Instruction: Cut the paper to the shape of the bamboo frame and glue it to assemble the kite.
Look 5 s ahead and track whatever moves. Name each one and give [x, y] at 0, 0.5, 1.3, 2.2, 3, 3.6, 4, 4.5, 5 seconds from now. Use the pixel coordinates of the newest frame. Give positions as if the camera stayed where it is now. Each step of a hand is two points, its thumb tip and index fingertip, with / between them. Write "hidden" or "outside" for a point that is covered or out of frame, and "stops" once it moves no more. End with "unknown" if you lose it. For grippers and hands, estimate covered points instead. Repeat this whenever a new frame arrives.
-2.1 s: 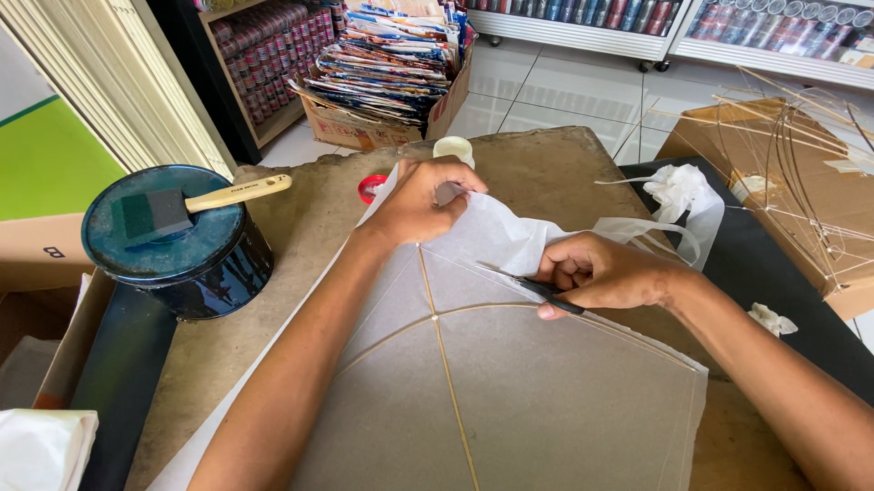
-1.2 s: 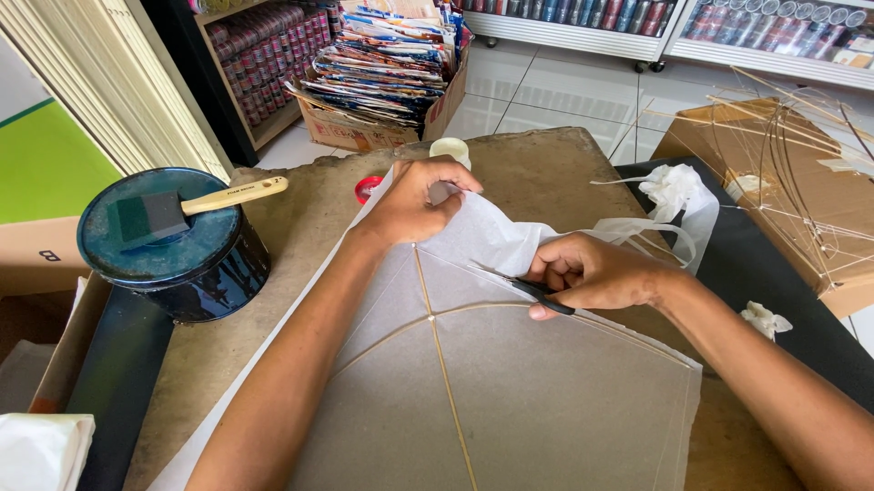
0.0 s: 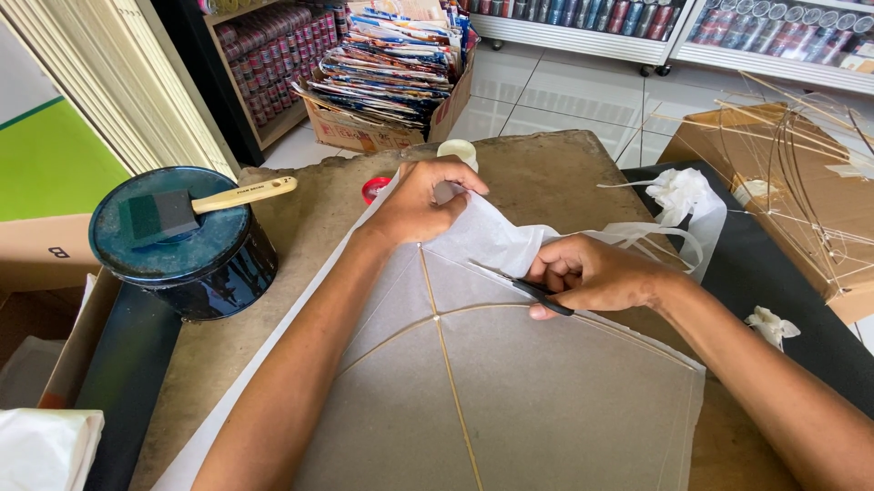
black-handled scissors: [520, 285] [512, 281] [508, 280] [499, 277] [496, 275] [492, 275] stops
right hand: [532, 317]/[533, 298] [518, 314]/[520, 292] [515, 312]/[518, 291] [506, 306]/[525, 293] [499, 305]/[530, 300] stops

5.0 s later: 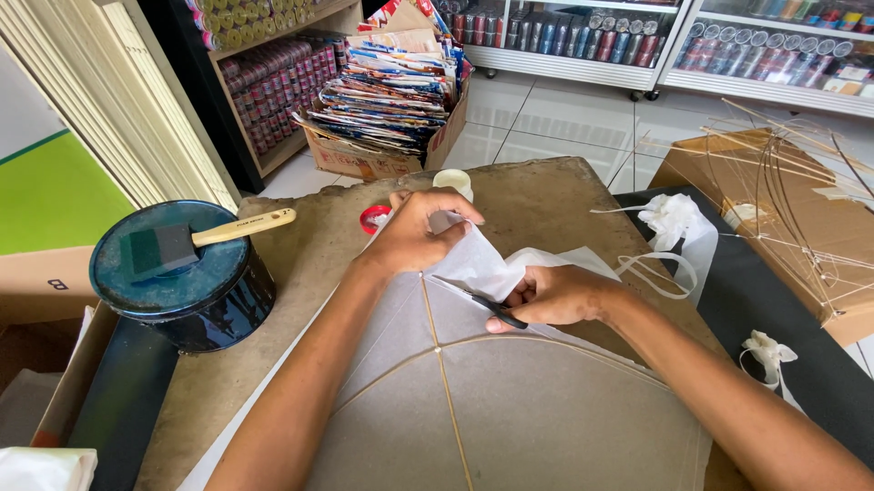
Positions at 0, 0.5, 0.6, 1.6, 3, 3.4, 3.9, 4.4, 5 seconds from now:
black-handled scissors: [482, 301] [479, 301] [479, 301] [473, 294] [469, 293] stops
right hand: [490, 332]/[522, 324] [484, 330]/[516, 323] [486, 331]/[517, 324] [475, 323]/[508, 316] [479, 321]/[502, 315] [471, 318]/[491, 309] [469, 319]/[479, 288] [455, 329]/[467, 287] [458, 322]/[464, 295]

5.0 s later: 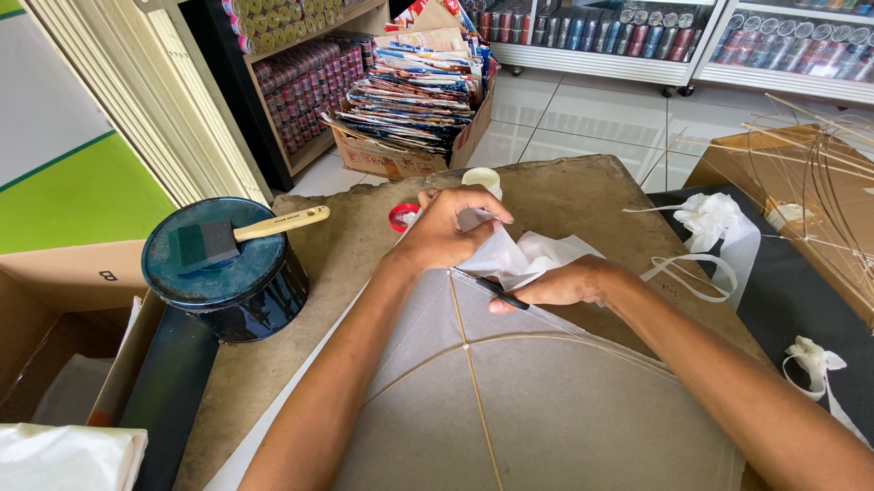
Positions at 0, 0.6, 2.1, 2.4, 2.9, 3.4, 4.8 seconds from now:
black-handled scissors: [490, 288] [486, 288] [478, 282] [479, 283] [475, 282] [468, 279] [465, 279]
white paper offcut: [522, 255] [520, 253] [509, 250] [505, 249] [502, 244] [499, 245] [489, 249]
left hand: [494, 226]/[510, 222] [493, 227]/[511, 225] [458, 220]/[481, 205] [450, 227]/[466, 217] [451, 218]/[457, 214] [460, 207]/[467, 204] [459, 211]/[468, 204]
right hand: [485, 320]/[490, 294] [479, 319]/[490, 286] [477, 316]/[486, 281] [485, 316]/[483, 278] [475, 327]/[500, 279] [463, 319]/[475, 276] [454, 303]/[473, 269]

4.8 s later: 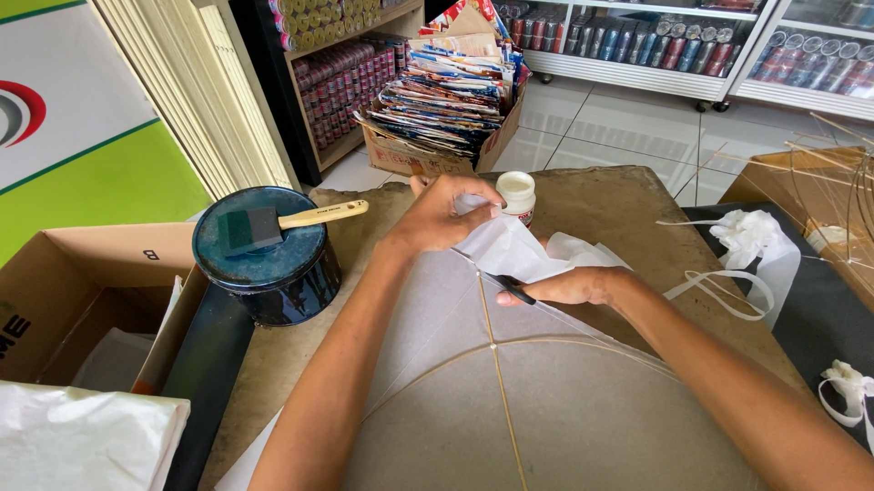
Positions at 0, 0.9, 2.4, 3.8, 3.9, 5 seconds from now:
black-handled scissors: [498, 280] [495, 275] [486, 269] stops
white paper offcut: [526, 251] [524, 248] [520, 242] [514, 238] stops
left hand: [498, 212]/[507, 206] [498, 213]/[511, 206] [493, 213]/[506, 206] [494, 212]/[506, 207] [493, 211]/[506, 206] [478, 205]/[498, 185]
right hand: [488, 302]/[505, 271] [487, 300]/[495, 271] [471, 286]/[487, 259] [456, 279]/[468, 271] [455, 281]/[465, 269] [474, 284]/[499, 285]

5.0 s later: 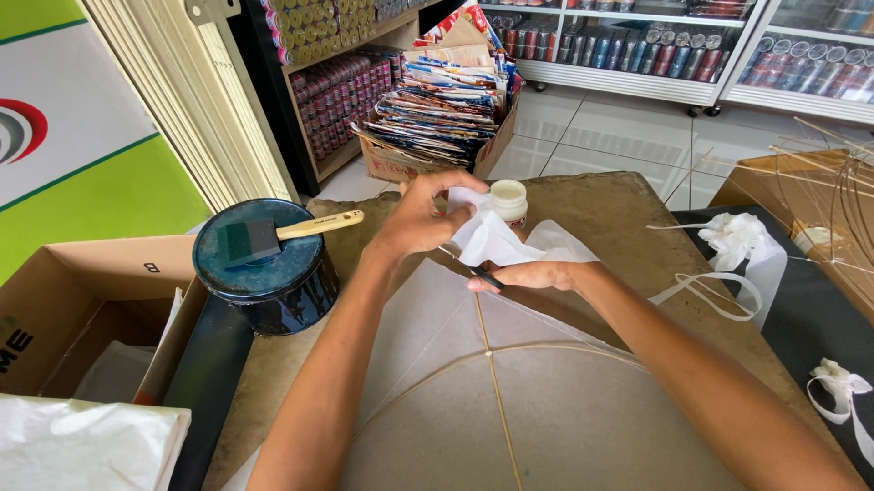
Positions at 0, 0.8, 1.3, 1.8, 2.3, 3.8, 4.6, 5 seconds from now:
black-handled scissors: [474, 270] [589, 300] [682, 308] [724, 308] [777, 295] [721, 252] [722, 260] [721, 266]
white paper offcut: [505, 239] [590, 264] [665, 273] [720, 262] [711, 262] [757, 307] stops
left hand: [468, 211]/[487, 192] [550, 260]/[553, 242] [576, 258]/[598, 254] [633, 252]/[646, 255] [656, 267]/[653, 277] [704, 323]/[692, 289] [700, 305]/[721, 265] [702, 293]/[722, 262]
right hand: [466, 289]/[491, 289] [594, 332]/[591, 308] [694, 345]/[685, 321] [718, 336]/[721, 319] [769, 321]/[774, 313] [716, 281]/[727, 263] [715, 288]/[728, 282] [724, 286]/[732, 290]

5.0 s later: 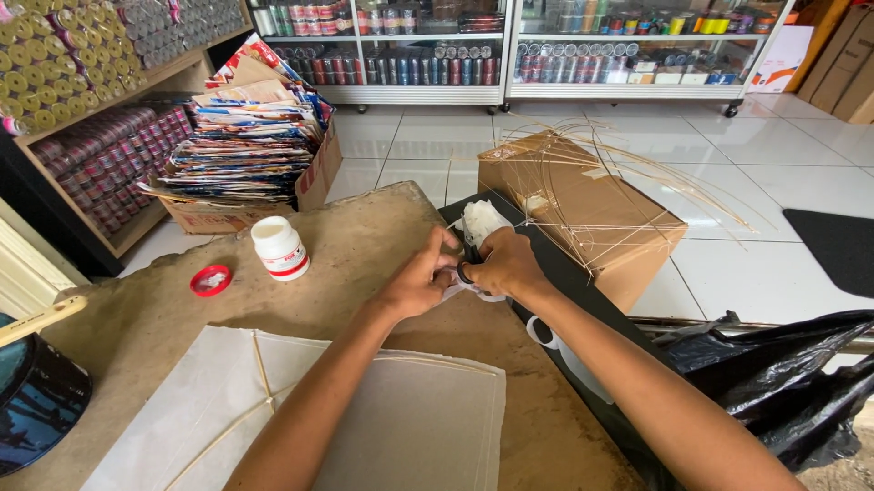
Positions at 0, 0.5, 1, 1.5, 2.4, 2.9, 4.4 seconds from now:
black-handled scissors: [466, 251] [466, 246] [400, 267] [281, 301] [349, 287] [378, 272] [396, 289]
white paper kite with bamboo frame: [294, 430] [294, 430] outside outside outside outside [255, 456]
white paper offcut: [467, 282] [426, 264] stops
left hand: [450, 279]/[458, 248] [416, 292]/[423, 278] [257, 331]/[268, 328] [251, 358]/[249, 349] [332, 348]/[343, 345] [375, 362]/[379, 357] [348, 329]/[362, 307]
right hand: [468, 268]/[482, 267] [457, 267]/[469, 252] [404, 298]/[409, 270] [285, 334]/[287, 308] [353, 323]/[364, 291] [386, 304]/[387, 267] [405, 312]/[396, 280]

